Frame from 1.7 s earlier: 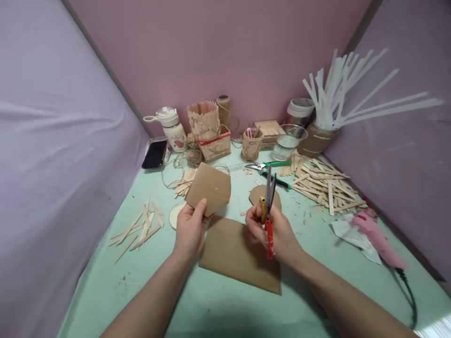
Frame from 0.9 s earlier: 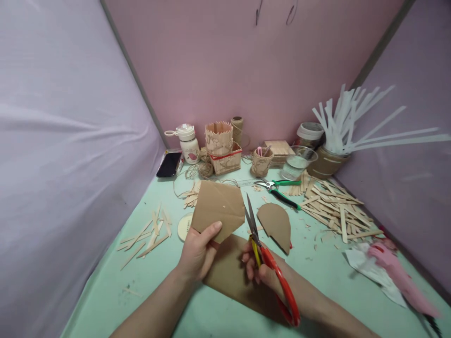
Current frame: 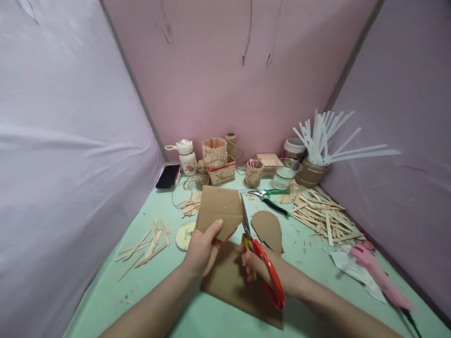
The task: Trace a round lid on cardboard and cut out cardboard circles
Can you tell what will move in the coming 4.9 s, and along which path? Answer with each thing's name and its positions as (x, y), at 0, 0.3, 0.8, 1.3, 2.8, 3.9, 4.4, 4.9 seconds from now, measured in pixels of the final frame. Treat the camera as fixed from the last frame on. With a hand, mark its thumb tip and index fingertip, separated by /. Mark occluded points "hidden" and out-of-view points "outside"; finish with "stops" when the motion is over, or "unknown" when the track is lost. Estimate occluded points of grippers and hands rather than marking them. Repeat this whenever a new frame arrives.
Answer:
red and yellow handled scissors: (251, 239) (250, 228) stops
left hand: (222, 217)/(222, 209) (223, 207)/(220, 194) (223, 210)/(219, 198) (222, 211)/(219, 198) (224, 212)/(224, 208) (226, 214)/(220, 205) stops
right hand: (244, 249)/(239, 257) (244, 223)/(241, 244) (246, 224)/(240, 247) (246, 226)/(245, 248) (248, 230)/(240, 247) (249, 228)/(254, 255) (251, 225)/(250, 254) (249, 229)/(244, 249)

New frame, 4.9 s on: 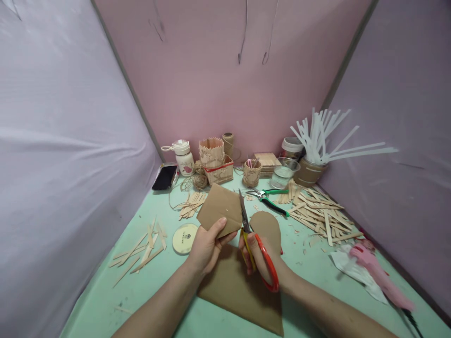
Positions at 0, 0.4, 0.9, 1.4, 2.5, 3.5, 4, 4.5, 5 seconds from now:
small brown cardboard piece: (221, 210) (223, 211) (222, 211) (222, 211) (219, 210) (222, 215) (221, 216) (216, 215) (216, 218)
left hand: (226, 218)/(220, 206) (228, 219)/(222, 206) (227, 218)/(222, 206) (227, 219)/(223, 207) (220, 213)/(218, 206) (222, 215)/(222, 208) (223, 215)/(222, 210) (218, 214)/(217, 203) (216, 218)/(218, 207)
right hand: (247, 232)/(242, 252) (248, 239)/(242, 249) (248, 237)/(241, 249) (247, 235)/(245, 252) (240, 232)/(252, 254) (250, 239)/(243, 254) (248, 235)/(253, 260) unknown

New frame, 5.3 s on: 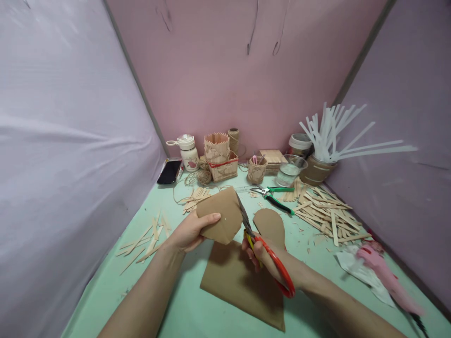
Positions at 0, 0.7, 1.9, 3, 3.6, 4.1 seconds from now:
left hand: (222, 214)/(223, 204) (224, 214)/(226, 207) (223, 215)/(224, 209) (230, 213)/(228, 209) (233, 216)/(233, 215) (232, 216)/(233, 216)

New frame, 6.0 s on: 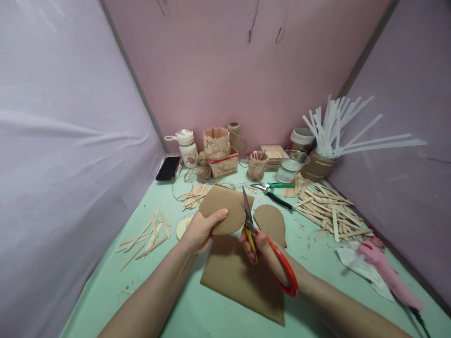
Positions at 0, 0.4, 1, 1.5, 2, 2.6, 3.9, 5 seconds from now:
red and yellow handled scissors: (252, 230) (252, 231) (254, 233) (255, 231) (268, 215) (262, 220) (256, 223) (258, 226)
small brown cardboard piece: (225, 209) (225, 209) (224, 209) (222, 208) (239, 186) (232, 192) (230, 205) (230, 206)
round pale yellow lid: (188, 229) (188, 229) (188, 229) (190, 227) (191, 226) (171, 191) stops
left hand: (229, 209)/(228, 203) (228, 210)/(227, 201) (227, 211)/(226, 199) (222, 208)/(224, 202) (199, 235)/(194, 216) (180, 194)/(174, 184) (232, 209)/(230, 197) (232, 211)/(230, 200)
right hand: (261, 232)/(243, 246) (260, 234)/(246, 251) (256, 233)/(255, 260) (254, 227)/(261, 259) (269, 213)/(265, 239) (259, 219)/(261, 244) (259, 227)/(251, 243) (257, 233)/(255, 250)

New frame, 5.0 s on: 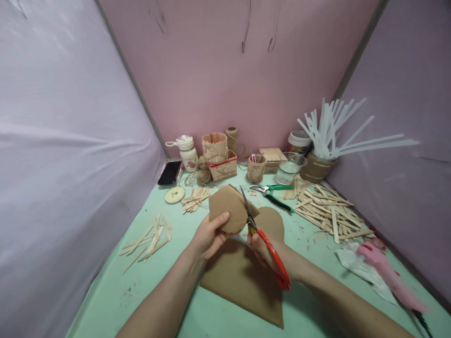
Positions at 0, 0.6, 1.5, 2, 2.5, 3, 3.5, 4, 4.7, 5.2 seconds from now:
red and yellow handled scissors: (254, 227) (254, 228) (248, 234) (249, 234) (249, 237) (250, 238) (249, 241) (251, 228) stops
small brown cardboard piece: (228, 208) (225, 209) (221, 218) (221, 219) (222, 220) (219, 221) (216, 222) (222, 207) (224, 212) (224, 211)
left hand: (229, 213)/(228, 202) (226, 214)/(226, 202) (220, 208)/(222, 203) (222, 209)/(225, 204) (222, 209)/(225, 206) (220, 210)/(223, 206) (217, 211)/(222, 206) (222, 206)/(223, 200) (229, 210)/(230, 206) (228, 209)/(230, 204)
right hand: (252, 235)/(252, 252) (250, 233)/(254, 251) (245, 242)/(248, 254) (247, 246)/(247, 257) (247, 243)/(255, 263) (245, 245)/(257, 263) (240, 245)/(256, 259) (248, 230)/(251, 249) (250, 240)/(244, 250) (250, 245)/(245, 250)

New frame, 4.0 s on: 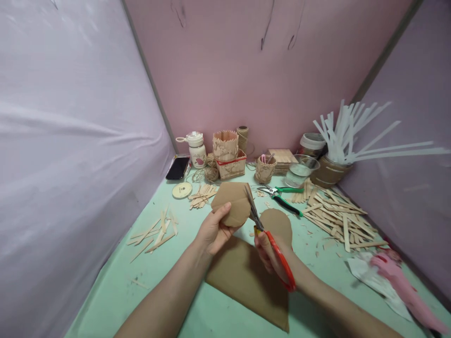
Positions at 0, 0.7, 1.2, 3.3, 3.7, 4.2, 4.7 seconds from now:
left hand: (232, 204)/(232, 198) (239, 208)/(240, 204) (238, 208)/(240, 202) (239, 209)/(238, 202) (238, 209)/(238, 202) (236, 208)/(237, 203) (230, 201)/(232, 199)
right hand: (258, 230)/(259, 249) (260, 240)/(252, 250) (260, 244)/(253, 250) unknown

